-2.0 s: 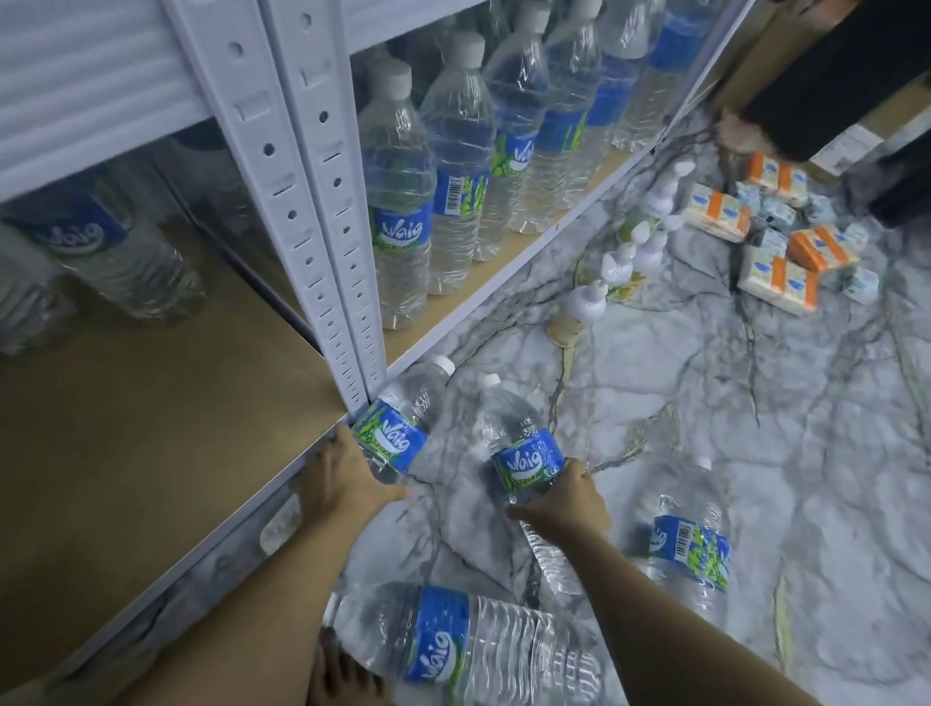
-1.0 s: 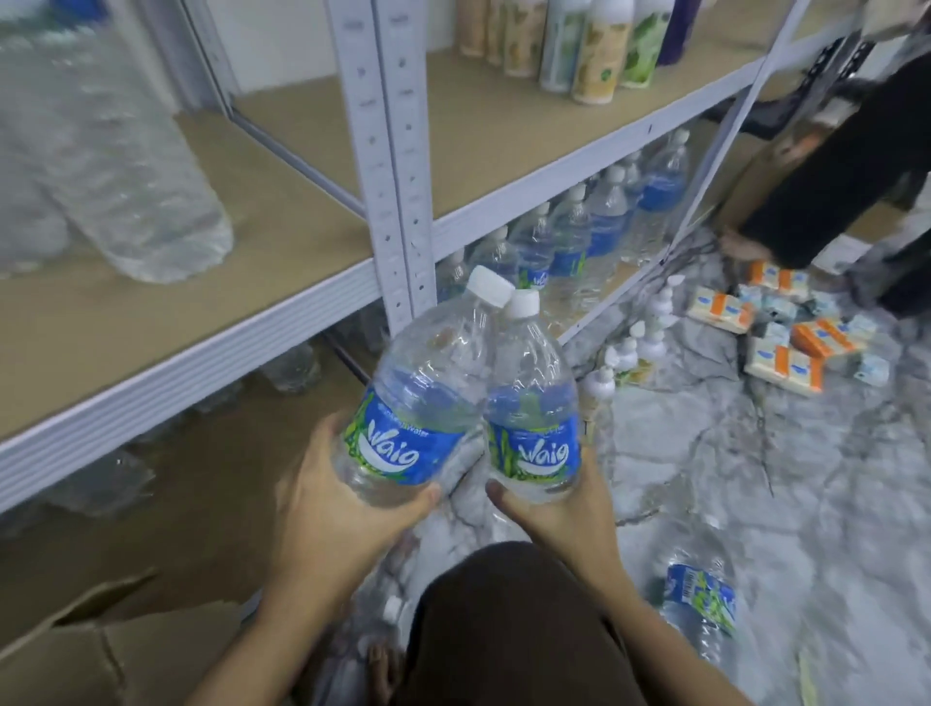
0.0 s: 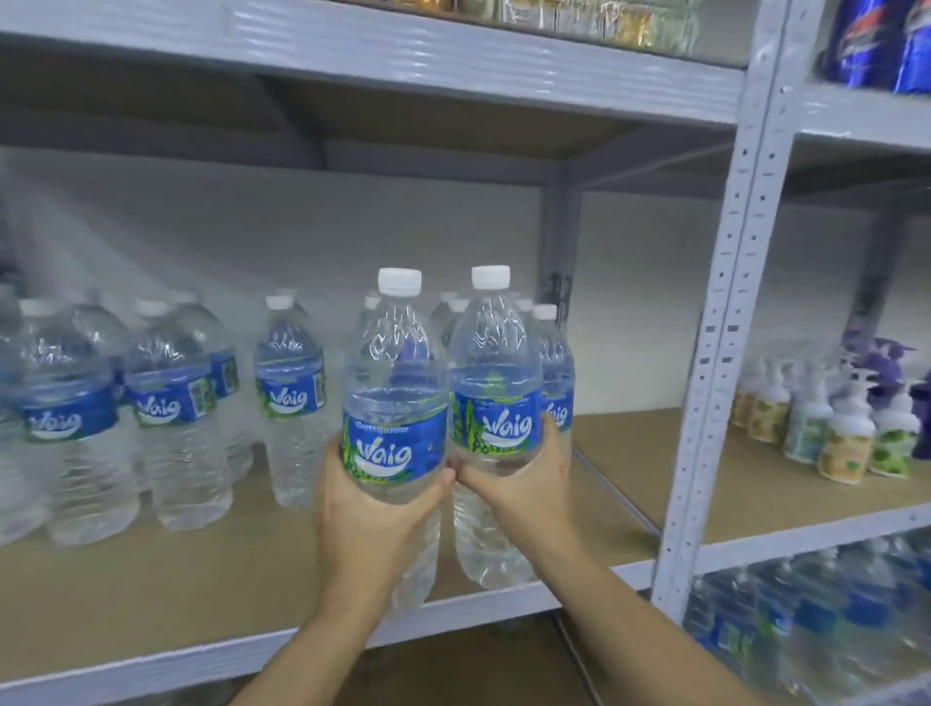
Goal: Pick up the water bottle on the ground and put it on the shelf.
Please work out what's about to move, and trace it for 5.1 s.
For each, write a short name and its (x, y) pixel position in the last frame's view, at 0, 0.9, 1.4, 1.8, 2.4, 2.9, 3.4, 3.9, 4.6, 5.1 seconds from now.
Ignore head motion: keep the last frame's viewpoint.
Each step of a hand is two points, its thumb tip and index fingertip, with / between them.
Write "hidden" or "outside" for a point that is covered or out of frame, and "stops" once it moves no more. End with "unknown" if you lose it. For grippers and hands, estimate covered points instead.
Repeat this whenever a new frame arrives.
clear water bottle with blue label: (394, 444) (356, 427) (334, 433) (355, 434) (373, 420) (375, 420) (381, 417) (384, 416) (395, 422) hidden
clear water bottle with blue label: (495, 426) (457, 416) (458, 418) (460, 419) (460, 417) (459, 416) (460, 416) (462, 415) (462, 417) (483, 433)
left hand: (455, 477)/(377, 436) (414, 466)/(343, 427) (398, 460)/(326, 427) (411, 458)/(340, 426) (427, 439)/(359, 417) (422, 472)/(361, 433) (427, 460)/(363, 426) (426, 460)/(363, 427) (433, 480)/(334, 471) (785, 644)/(756, 640)
right hand: (449, 468)/(505, 409) (422, 444)/(472, 406) (420, 449)/(478, 403) (427, 497)/(474, 455) (423, 493)/(476, 456) (425, 495)/(478, 459) (426, 494)/(477, 461) (426, 494)/(480, 459) (440, 527)/(479, 470) (794, 689)/(782, 653)

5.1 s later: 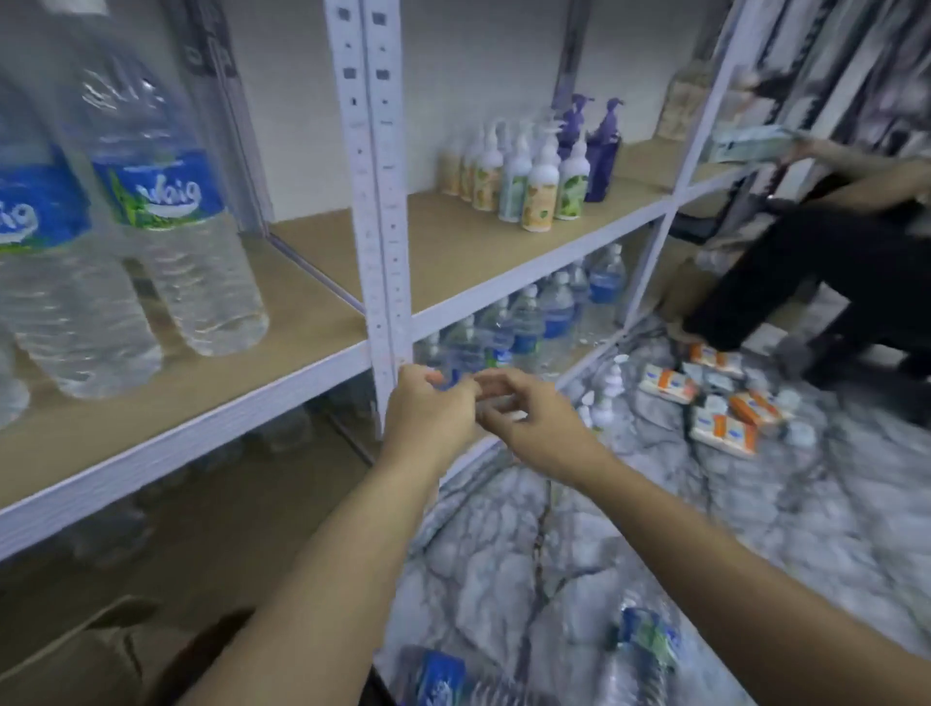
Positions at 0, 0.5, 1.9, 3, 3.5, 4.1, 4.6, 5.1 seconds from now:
clear water bottle with blue label: (463, 687) (477, 696) (478, 672) (490, 591) (396, 427) outside outside outside
clear water bottle with blue label: (644, 648) (650, 656) (575, 683) (583, 629) (516, 460) outside hidden outside
left hand: (465, 374)/(445, 380) (520, 642)/(476, 676) (506, 691)/(444, 638) (525, 618)/(471, 606) (457, 472)/(381, 444) outside unknown
right hand: (474, 406)/(469, 382) (621, 638)/(676, 632) (532, 676)/(586, 698) (550, 651)/(592, 645) (461, 501)/(511, 451) outside outside outside

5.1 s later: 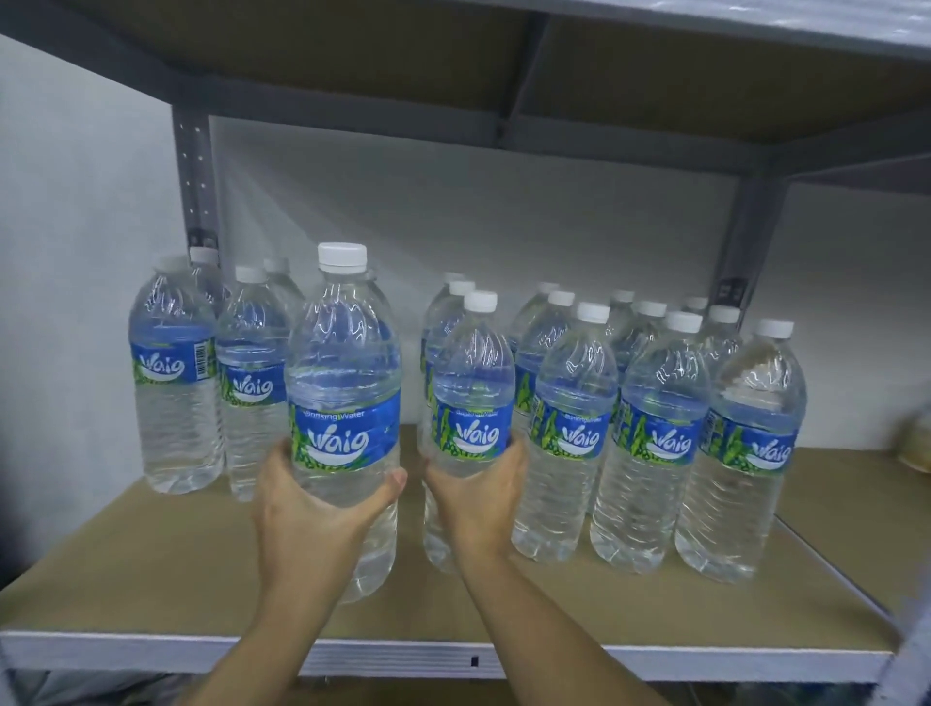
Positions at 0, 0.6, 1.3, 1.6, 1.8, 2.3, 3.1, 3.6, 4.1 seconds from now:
clear water bottle with blue label: (471, 431) (461, 421) stops
left hand: (408, 477)/(317, 433) (387, 484)/(299, 439) (389, 480)/(314, 430) (393, 468)/(326, 423) (383, 462)/(314, 421) (385, 470)/(321, 422) (387, 468)/(316, 417) (388, 465)/(316, 416) (418, 487)/(384, 470)
right hand: (420, 455)/(493, 430) (412, 451)/(488, 423) (410, 531)/(469, 481) (413, 530)/(470, 491) (413, 529)/(472, 492) (412, 532)/(470, 485) (410, 532)/(470, 485) (408, 530)/(468, 481) (443, 575)/(468, 508)

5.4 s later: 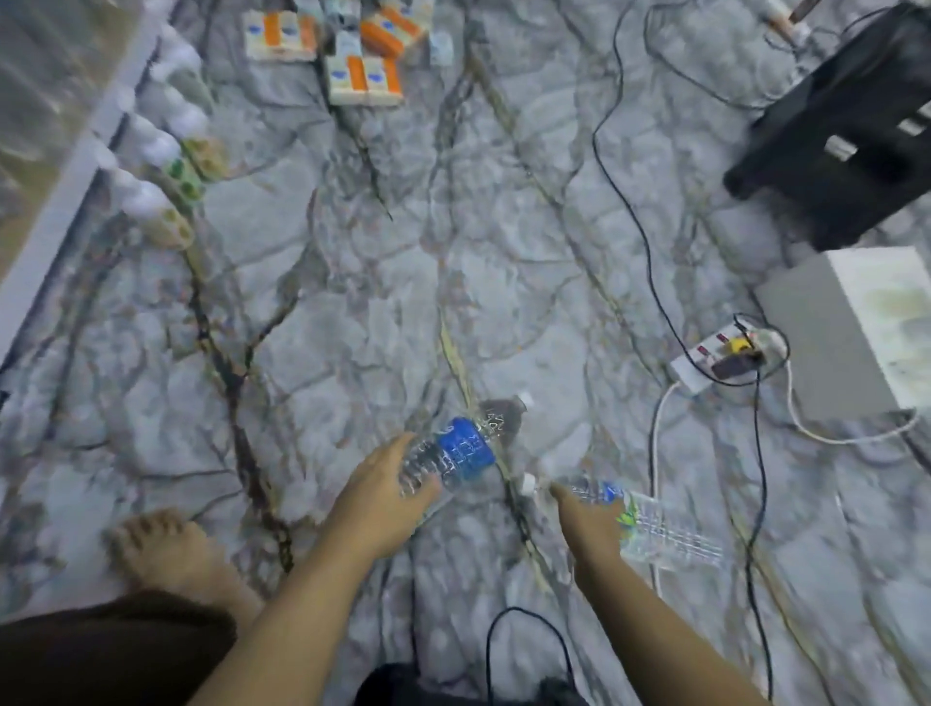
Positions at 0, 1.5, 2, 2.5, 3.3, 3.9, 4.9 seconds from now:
clear water bottle with blue label: (444, 460) (375, 493) (355, 465) (385, 475) (374, 476) (178, 414) hidden
clear water bottle with blue label: (628, 521) (516, 482) (479, 484) (450, 491) (456, 489) (315, 379) hidden
left hand: (440, 476)/(414, 428) (372, 555)/(326, 490) (371, 508)/(308, 472) (406, 489)/(355, 481) (399, 487)/(348, 478) (240, 421)/(144, 432) unknown
right hand: (543, 488)/(604, 500) (476, 482)/(513, 427) (447, 490)/(479, 434) (418, 486)/(488, 464) (423, 490)/(474, 469) (264, 412)/(328, 361) unknown

